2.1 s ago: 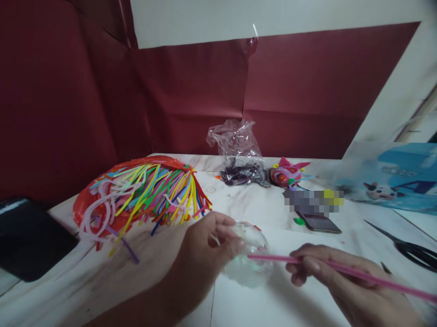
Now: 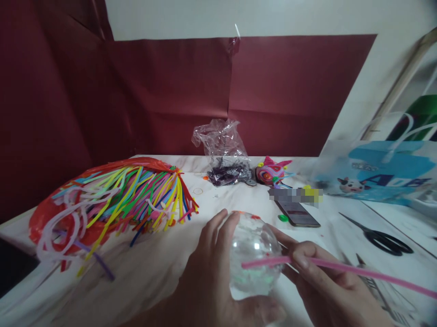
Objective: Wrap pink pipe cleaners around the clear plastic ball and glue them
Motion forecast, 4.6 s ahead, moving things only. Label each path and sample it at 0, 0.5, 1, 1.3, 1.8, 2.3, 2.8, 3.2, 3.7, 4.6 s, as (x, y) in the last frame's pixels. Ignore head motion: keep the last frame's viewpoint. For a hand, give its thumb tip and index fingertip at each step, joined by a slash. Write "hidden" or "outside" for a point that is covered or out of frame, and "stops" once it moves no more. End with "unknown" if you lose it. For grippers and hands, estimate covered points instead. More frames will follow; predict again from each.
clear plastic ball: (254, 256) (250, 255) (250, 254) (249, 256) (250, 256) (254, 256) (254, 256) (262, 267) (265, 270) (268, 274)
pink pipe cleaner: (345, 268) (346, 272) (344, 271) (341, 271) (343, 271) (344, 269) (344, 262) (317, 253) (316, 256) (309, 253)
left hand: (279, 314)/(238, 216) (253, 265)/(242, 220) (247, 263)/(241, 220) (245, 263)/(241, 222) (247, 258)/(241, 220) (263, 271)/(246, 222) (250, 263)/(242, 221) (250, 270)/(247, 228) (252, 276)/(258, 228) (245, 282)/(244, 229)
right hand: (294, 247)/(295, 267) (294, 250)/(292, 267) (294, 250)/(288, 260) (290, 253)/(289, 266) (289, 254)/(292, 276) (307, 255)/(293, 256) (302, 254)/(299, 271) (303, 247)/(299, 259) (307, 250)/(305, 264) (305, 244)/(304, 258)

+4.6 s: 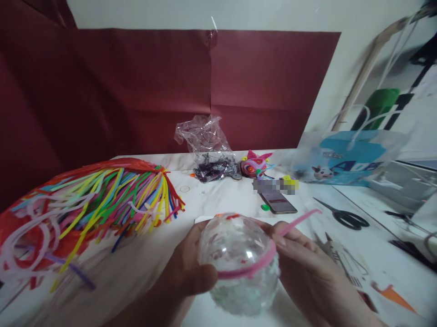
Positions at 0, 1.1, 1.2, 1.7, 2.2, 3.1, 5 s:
clear plastic ball: (239, 263) (217, 242) (220, 245) (225, 256) (227, 258) (236, 265) (223, 243)
pink pipe cleaner: (275, 240) (264, 241) (257, 252) (255, 269) (259, 262) (270, 259) (264, 227)
left hand: (216, 275)/(221, 224) (222, 244)/(205, 217) (227, 250)/(208, 219) (235, 268)/(217, 225) (231, 271)/(218, 226) (215, 271)/(232, 228) (204, 235)/(219, 215)
right hand: (271, 232)/(272, 244) (264, 275)/(260, 271) (260, 270)/(257, 260) (248, 261)/(271, 282) (251, 253)/(273, 267) (265, 255)/(275, 259) (285, 217)/(282, 203)

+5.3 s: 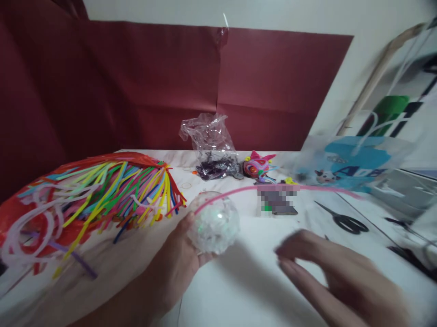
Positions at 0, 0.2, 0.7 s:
clear plastic ball: (213, 223) (209, 218) (207, 215)
pink pipe cleaner: (277, 186) (248, 170) (239, 160)
left hand: (195, 209)/(210, 200) (192, 203)/(201, 196) (189, 200)/(199, 195)
right hand: (289, 262)/(282, 267) (267, 259)/(260, 259) (319, 213)/(325, 218)

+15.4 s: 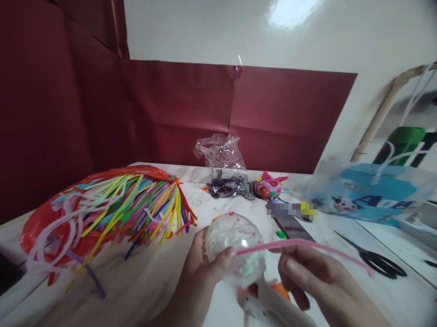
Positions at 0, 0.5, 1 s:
clear plastic ball: (235, 250) (241, 265) (248, 273)
pink pipe cleaner: (304, 243) (313, 256) (325, 273)
left hand: (235, 242)/(218, 226) (240, 257)/(231, 237) (252, 273)/(239, 243)

